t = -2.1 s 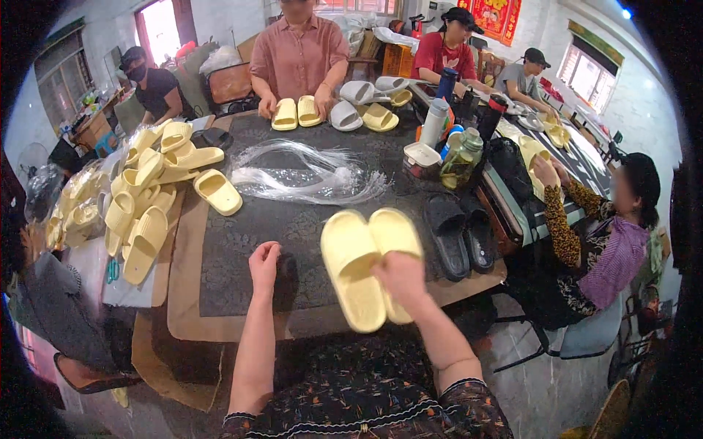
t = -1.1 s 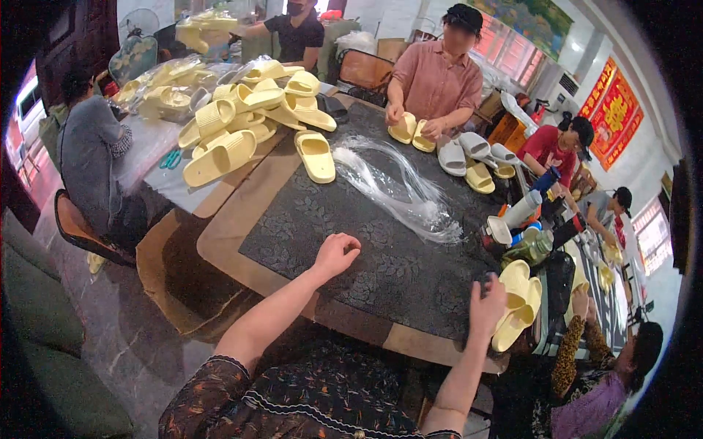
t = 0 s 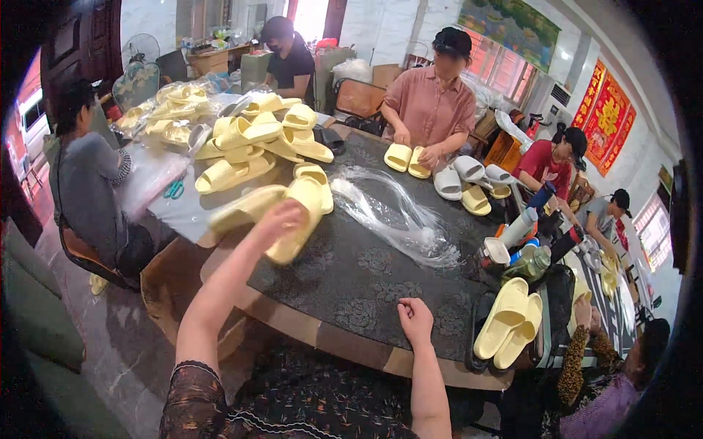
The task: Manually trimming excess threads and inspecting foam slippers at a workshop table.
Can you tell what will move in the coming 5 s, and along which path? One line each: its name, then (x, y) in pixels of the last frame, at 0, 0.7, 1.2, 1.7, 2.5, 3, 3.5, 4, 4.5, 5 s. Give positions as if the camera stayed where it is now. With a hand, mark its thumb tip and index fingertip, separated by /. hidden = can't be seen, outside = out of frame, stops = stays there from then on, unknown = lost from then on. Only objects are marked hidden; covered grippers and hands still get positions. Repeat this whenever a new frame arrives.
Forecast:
yellow foam slipper: (244, 211) (324, 259) (301, 256) (322, 271) (336, 308) (339, 322) stops
yellow foam slipper: (297, 219) (359, 272) (359, 272) (359, 272) (375, 311) (379, 326) stops
left hand: (297, 212)/(299, 205) (340, 280)/(318, 230) (298, 248)/(294, 226) (328, 261)/(328, 232) (348, 299)/(354, 279) (371, 287)/(368, 279) (380, 272)/(379, 271) stops
right hand: (402, 306)/(404, 303) outside unknown

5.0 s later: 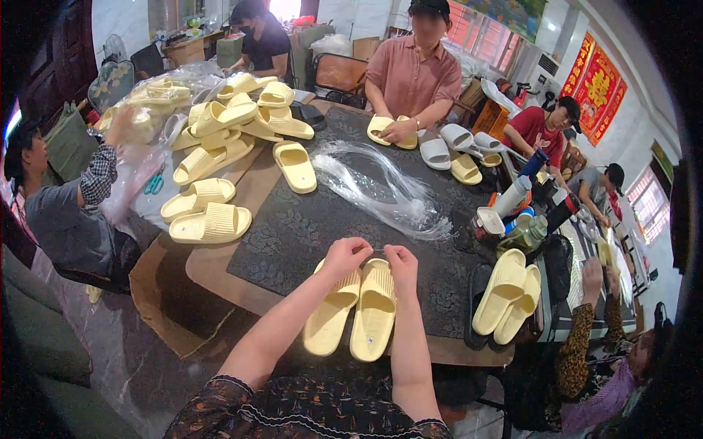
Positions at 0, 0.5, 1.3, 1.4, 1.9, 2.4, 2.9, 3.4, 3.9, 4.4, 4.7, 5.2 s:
left hand: (372, 251)/(369, 249) (372, 254)/(370, 252) (371, 251)/(370, 250) (372, 253)/(370, 252) (370, 252)/(368, 251) (371, 253)/(368, 252) (368, 251)/(366, 250) (368, 250)/(366, 250) (367, 248)/(365, 248) (361, 238)/(361, 240) (336, 238)/(335, 231) (209, 208)/(199, 200)
right hand: (387, 247)/(385, 250) (382, 251)/(380, 251) (390, 248)/(388, 248) (385, 251)/(383, 250) (387, 249)/(385, 249) (379, 252)/(379, 252) (391, 249)/(389, 248) (386, 250)/(384, 250) (398, 247)/(398, 246) (352, 307)/(372, 303) (351, 295)/(366, 297) (349, 294)/(362, 297)

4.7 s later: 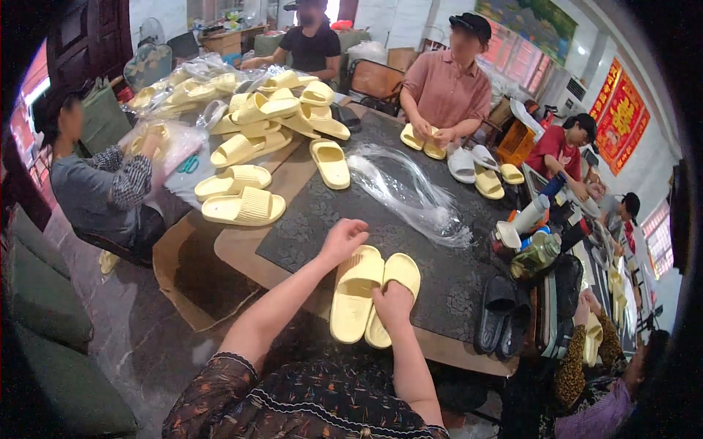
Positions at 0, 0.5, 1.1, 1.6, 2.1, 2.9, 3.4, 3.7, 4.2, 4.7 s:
yellow foam slipper: (355, 294) (349, 292) (369, 308) (501, 308) stops
yellow foam slipper: (394, 294) (390, 295) (408, 305) (530, 310) stops
yellow foam slipper: (233, 182) (227, 181) (282, 242) (359, 299) (349, 294) (359, 297) stops
yellow foam slipper: (244, 207) (241, 207) (324, 251) (401, 312) stops
left hand: (364, 233)/(364, 226) (242, 192)/(232, 183) (302, 245)/(290, 241) (376, 310)/(367, 300) (364, 313)/(356, 295) (367, 263)/(364, 251) (394, 256)/(389, 256) (396, 255)/(395, 250) (392, 251)/(394, 247) (392, 255)/(393, 253)
right hand: (373, 289)/(385, 293) (370, 288)/(382, 293) (394, 303)/(401, 307) (519, 302)/(523, 306) (500, 306)/(528, 292) (404, 252)/(405, 254) (405, 253)/(410, 248) (402, 253)/(406, 254) stops

